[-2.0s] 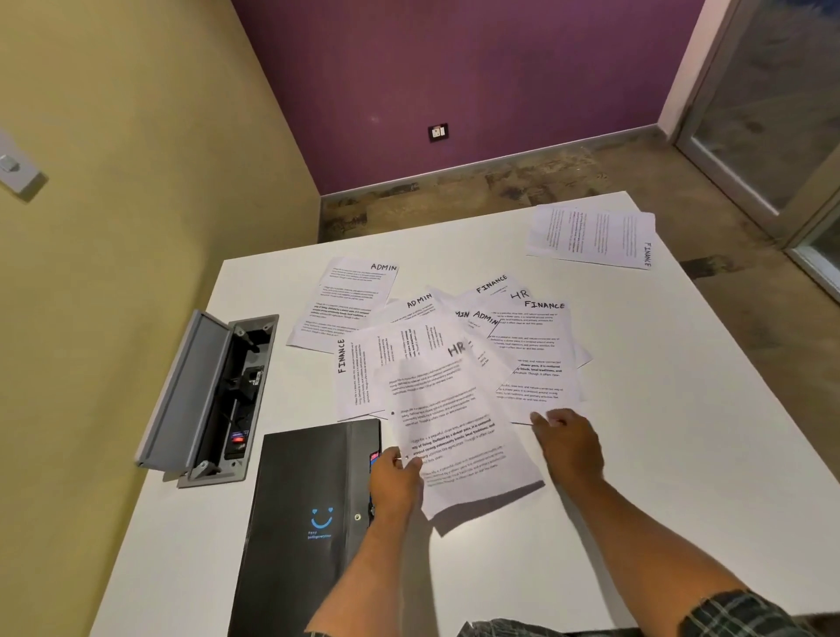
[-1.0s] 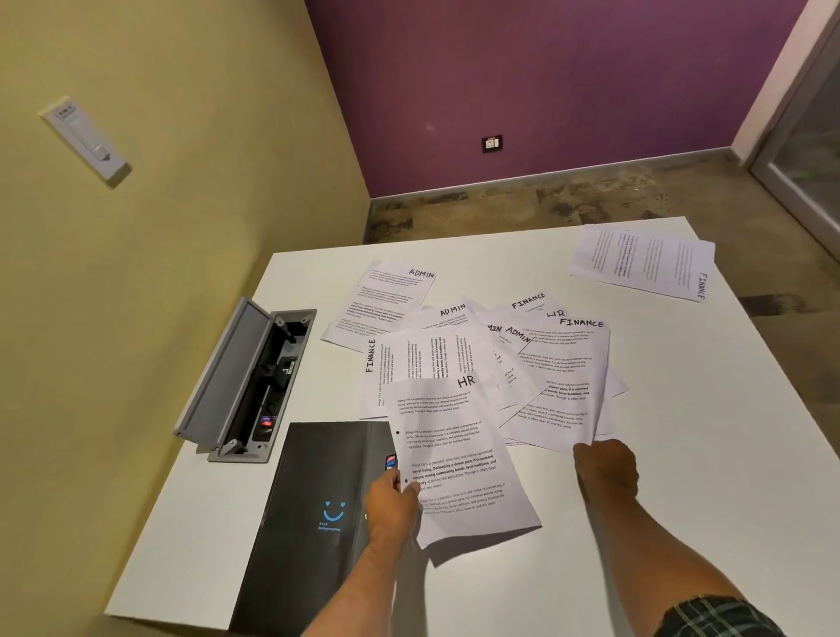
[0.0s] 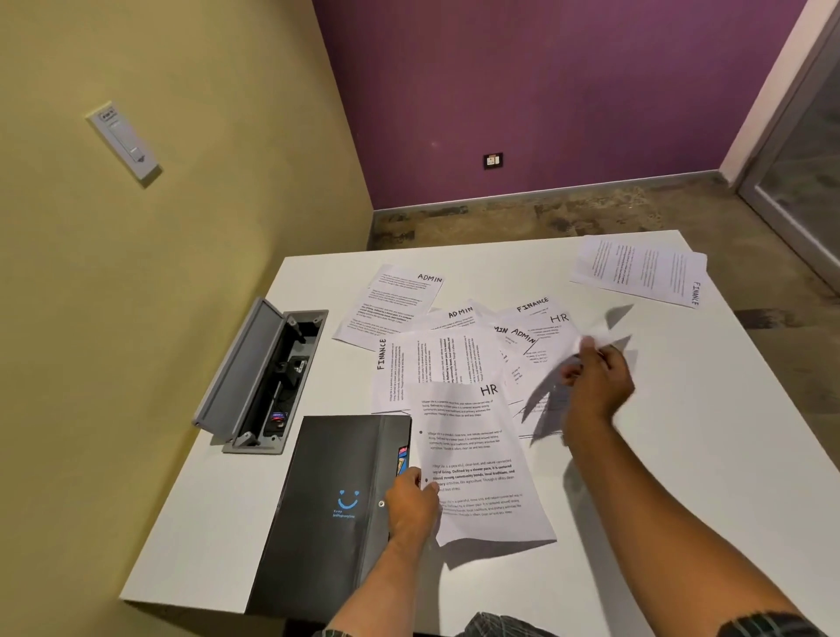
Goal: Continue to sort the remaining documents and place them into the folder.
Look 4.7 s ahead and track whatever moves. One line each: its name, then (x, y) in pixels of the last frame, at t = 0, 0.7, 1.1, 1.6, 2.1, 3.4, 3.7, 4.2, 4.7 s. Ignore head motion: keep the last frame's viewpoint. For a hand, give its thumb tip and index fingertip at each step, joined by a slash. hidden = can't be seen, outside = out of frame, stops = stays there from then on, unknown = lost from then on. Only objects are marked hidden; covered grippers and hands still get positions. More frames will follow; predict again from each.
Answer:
stack of HR sheets: (478, 462) (480, 497) (485, 491) (474, 516) (482, 500) (459, 456) (457, 451) (480, 488) (466, 469)
FINANCE sheet: (558, 368) (426, 352) (446, 360) (429, 350) stops
HR sheet: (546, 339) (546, 339) (546, 339) (546, 339) (565, 356) (546, 348) (557, 323) (477, 400) (468, 457)
left hand: (431, 487)/(433, 484) (428, 502)/(428, 497) (428, 498)/(430, 497) (425, 497)/(427, 500) (423, 491)/(429, 490) (418, 479)/(415, 462) (424, 484)/(427, 454) (425, 418)/(447, 450) (425, 467)/(423, 456)
right hand: (576, 340)/(579, 350) (475, 333)/(475, 336) (503, 361)/(506, 359) (572, 422)/(620, 430) (585, 422)/(595, 423) (582, 351)/(579, 347) (641, 333)/(630, 335) (568, 404)/(565, 408) (570, 475)/(596, 439)

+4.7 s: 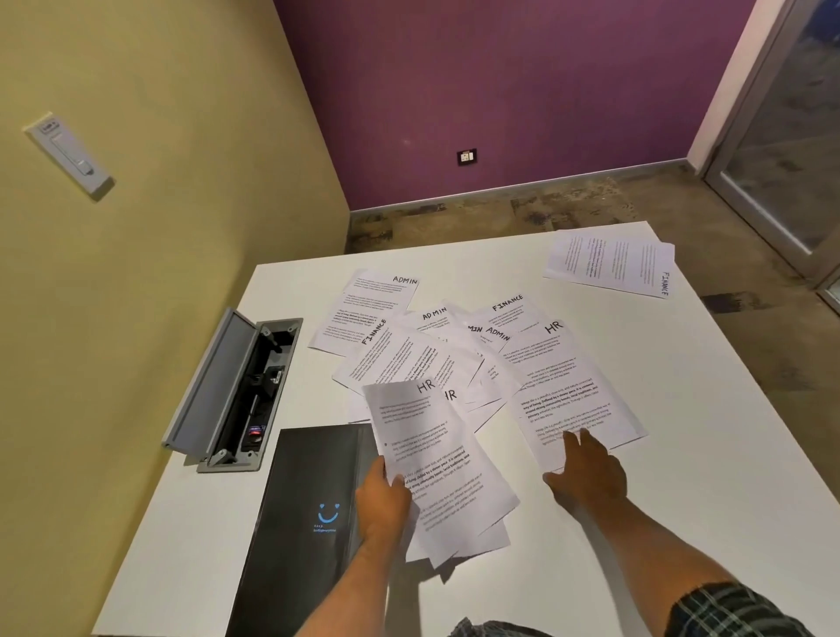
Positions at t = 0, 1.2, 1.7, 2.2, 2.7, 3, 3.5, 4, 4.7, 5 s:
stack of HR sheets: (442, 473) (442, 497) (427, 469) (419, 456) (413, 458) (413, 468) (417, 468) (428, 461) (431, 455) (438, 461)
HR sheet: (567, 394) (431, 433) (412, 440) (400, 393) (392, 398) (394, 415) (409, 434) (425, 441) (424, 442) (423, 454)
HR sheet: hidden hidden hidden hidden hidden (491, 344) (576, 380) (622, 373) (606, 307) (493, 405)
ADMIN sheet: (453, 335) (453, 335) (453, 335) (453, 335) (439, 324) (451, 319) (532, 360) (539, 368) (535, 358) (535, 358)
left hand: (401, 475)/(398, 463) (385, 442)/(409, 459) (393, 477)/(389, 469) (398, 457)/(375, 435) (392, 466)/(366, 443) (391, 468)/(364, 447) (400, 466)/(381, 445) (408, 462)/(386, 436) (403, 462)/(394, 444) (406, 465)/(411, 449)
right hand: (546, 470)/(569, 433) (448, 477)/(434, 463) (474, 426)/(471, 406) (483, 389)/(513, 368) (482, 376)/(490, 372) (500, 366)/(505, 365) (596, 384)/(605, 398) (669, 393)/(684, 405) (617, 373)/(648, 364) (537, 477)/(526, 456)

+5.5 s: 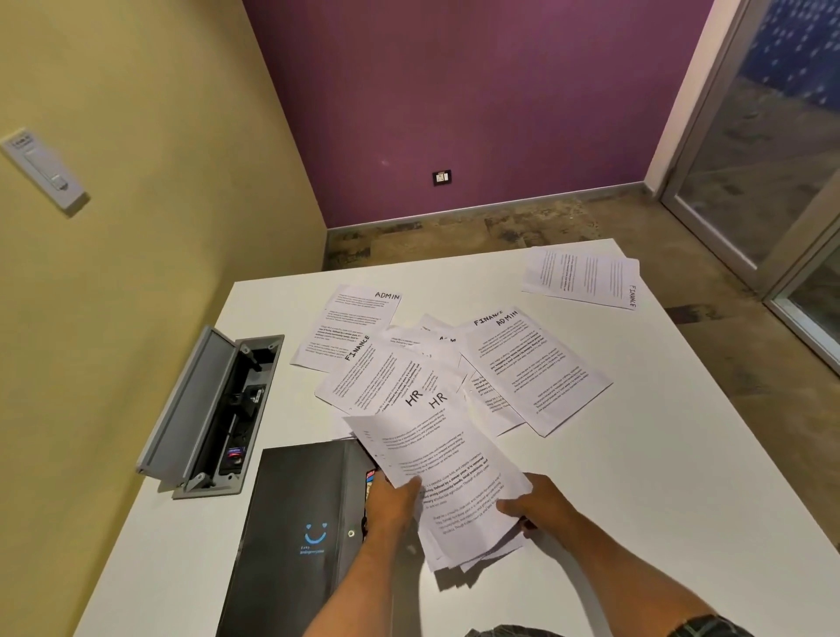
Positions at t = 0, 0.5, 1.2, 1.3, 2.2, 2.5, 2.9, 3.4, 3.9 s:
stack of HR sheets: (446, 477) (461, 459) (477, 425) (476, 401) (474, 428) (476, 450) (498, 474) (492, 480) (499, 491)
HR sheet: (449, 473) (464, 464) hidden hidden hidden hidden hidden hidden hidden
left hand: (415, 481)/(409, 472) (409, 475)/(409, 440) (452, 432)/(444, 414) (457, 418)/(443, 398) (442, 432)/(436, 422) (446, 439)/(447, 436) (370, 517)/(330, 508) (363, 522)/(355, 515) (385, 508)/(387, 528)
right hand: (505, 513)/(502, 500) (501, 461)/(505, 450) (494, 423)/(494, 401) (499, 411)/(504, 389) (513, 430)/(511, 416) (496, 466)/(493, 439) (517, 495)/(515, 473) (513, 503)/(512, 481) (521, 515)/(520, 492)

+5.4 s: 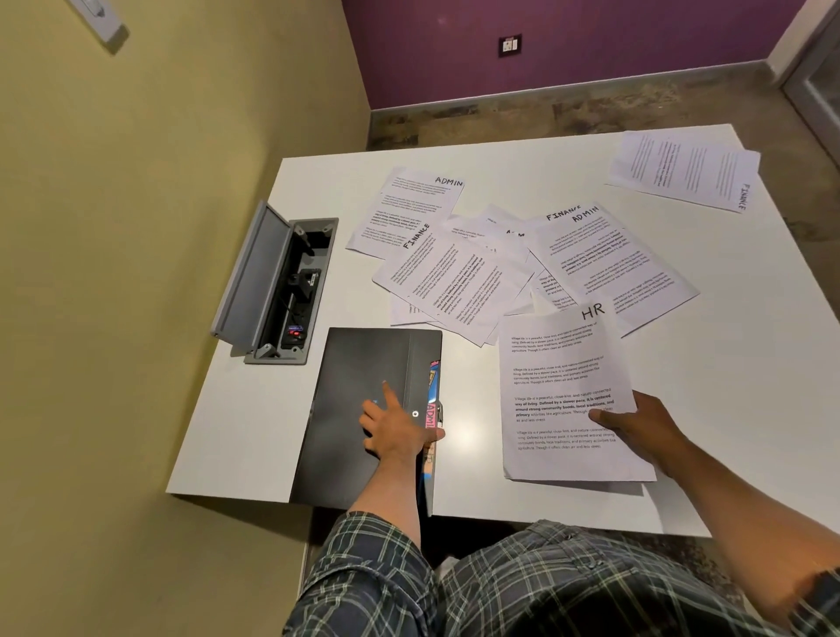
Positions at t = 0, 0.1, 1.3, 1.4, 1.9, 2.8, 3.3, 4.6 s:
stack of HR sheets: (568, 395) (565, 393) (530, 327) (527, 321) (495, 306) (517, 270) (517, 270) (541, 288)
black expanding folder with blue dividers: (371, 416) (372, 417) (372, 380) (374, 376) (409, 338) (468, 325) (455, 328) (478, 327)
left hand: (447, 437)/(384, 384) (448, 446)/(386, 384) (393, 380)/(383, 359) (386, 376)/(372, 357) (395, 349)/(371, 314) (439, 330)/(419, 308) (463, 322)/(411, 301) (438, 341)/(450, 292)
right hand: (593, 419)/(591, 396) (590, 417)/(589, 394) (556, 339)/(577, 290) (553, 329)/(578, 275) (512, 308)/(505, 290) (512, 290)/(503, 282) (501, 290)/(497, 270) (530, 305)/(546, 276)

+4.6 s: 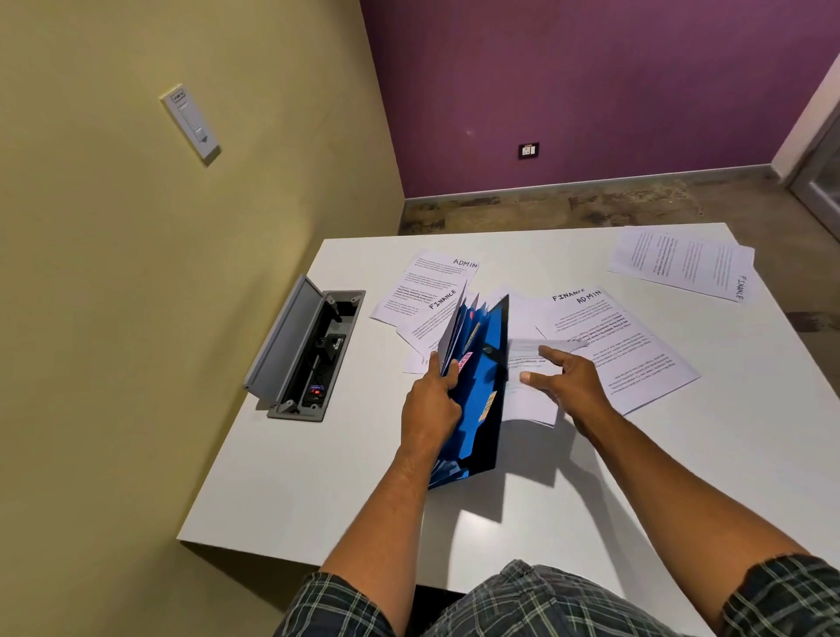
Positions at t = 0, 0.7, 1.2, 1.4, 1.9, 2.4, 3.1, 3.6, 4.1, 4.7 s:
stack of HR sheets: (534, 361) (564, 254) (561, 299) (536, 288) (531, 350) (508, 347) (486, 367) (482, 385) (486, 384) (502, 420)
black expanding folder with blue dividers: (469, 391) (472, 391) (463, 386) (463, 389) (461, 388) (464, 391) (469, 390) (470, 389) (468, 390) (467, 413)
left hand: (440, 404)/(453, 361) (451, 394)/(460, 366) (445, 386)/(452, 364) (448, 386)/(453, 363) (447, 383)/(446, 355) (451, 381)/(454, 359) (458, 381)/(456, 357) (455, 382)/(457, 354) (462, 387)/(457, 363) (476, 409)/(472, 383)
right hand: (525, 377)/(543, 351) (596, 257)/(623, 202) (571, 287)/(588, 238) (564, 286)/(582, 240) (566, 337)/(568, 287) (536, 335)/(531, 284) (490, 360)/(482, 309) (474, 390)/(474, 368) (508, 358)/(536, 345) (503, 387)/(516, 377)

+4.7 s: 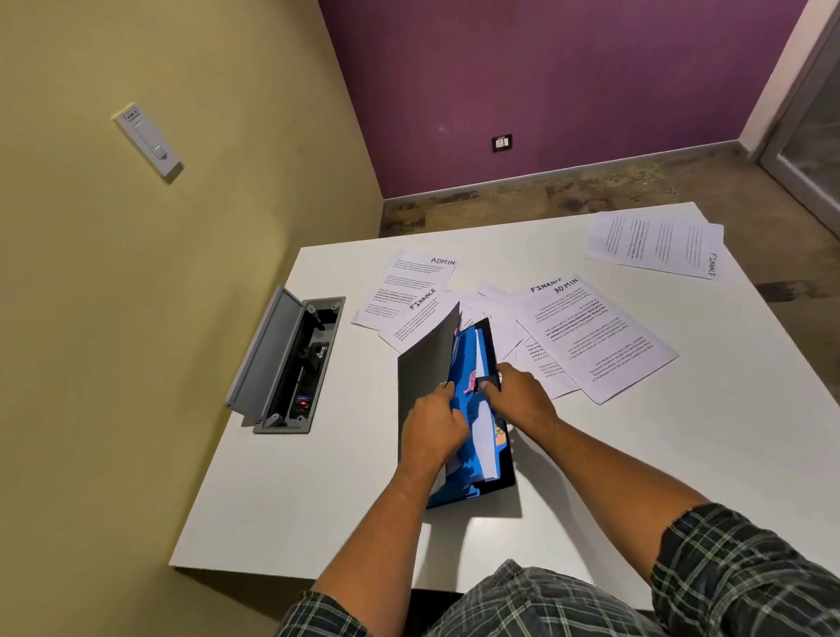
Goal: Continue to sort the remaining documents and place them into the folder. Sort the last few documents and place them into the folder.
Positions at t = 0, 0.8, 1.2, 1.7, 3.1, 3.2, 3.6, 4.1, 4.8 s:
FINANCE sheet: (427, 324) (427, 324) (427, 324) (427, 324) (427, 324) (427, 324) (454, 322) (490, 315) (537, 324)
black expanding folder with blue dividers: (454, 411) (421, 466) (408, 476) (411, 445) stops
left hand: (457, 409)/(451, 383) (476, 486)/(458, 458) (470, 472)/(463, 479) (446, 390)/(443, 382) (456, 393)/(415, 365) (456, 392)/(415, 365) (456, 391)/(407, 358) (464, 387)/(427, 356) (503, 386)/(503, 379)
right hand: (483, 384)/(496, 373) (487, 450)/(487, 448) (514, 408)/(511, 391) (520, 395)/(546, 377) (480, 351)/(499, 335) (481, 351)/(496, 336) (488, 354)/(501, 354) (534, 359)/(535, 367) (594, 366)/(595, 374)

